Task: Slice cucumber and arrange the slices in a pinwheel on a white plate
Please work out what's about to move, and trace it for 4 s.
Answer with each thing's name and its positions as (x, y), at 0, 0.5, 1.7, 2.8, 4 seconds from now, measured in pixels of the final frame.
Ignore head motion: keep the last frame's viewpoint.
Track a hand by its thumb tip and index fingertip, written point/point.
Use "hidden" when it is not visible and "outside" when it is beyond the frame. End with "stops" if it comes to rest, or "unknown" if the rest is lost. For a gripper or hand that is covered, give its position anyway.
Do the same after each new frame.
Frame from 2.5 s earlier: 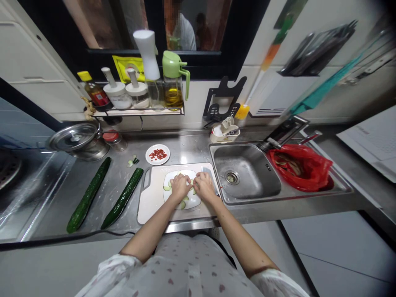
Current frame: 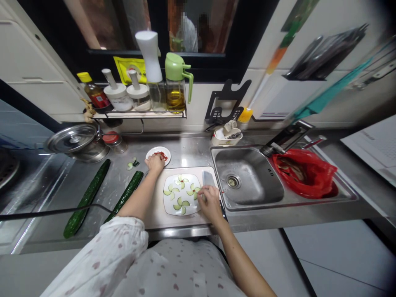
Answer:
small red chili slice: hidden (160, 157) (178, 185) (180, 204) (180, 206)
left hand: (162, 159)/(162, 159) (165, 157)/(165, 157) (178, 188)/(178, 180) (178, 204)/(177, 200) (172, 188)/(170, 186)
right hand: (200, 194)/(197, 195) (198, 194)/(196, 194) (179, 188)/(178, 189) (183, 203)/(183, 205) (187, 198)/(185, 198)

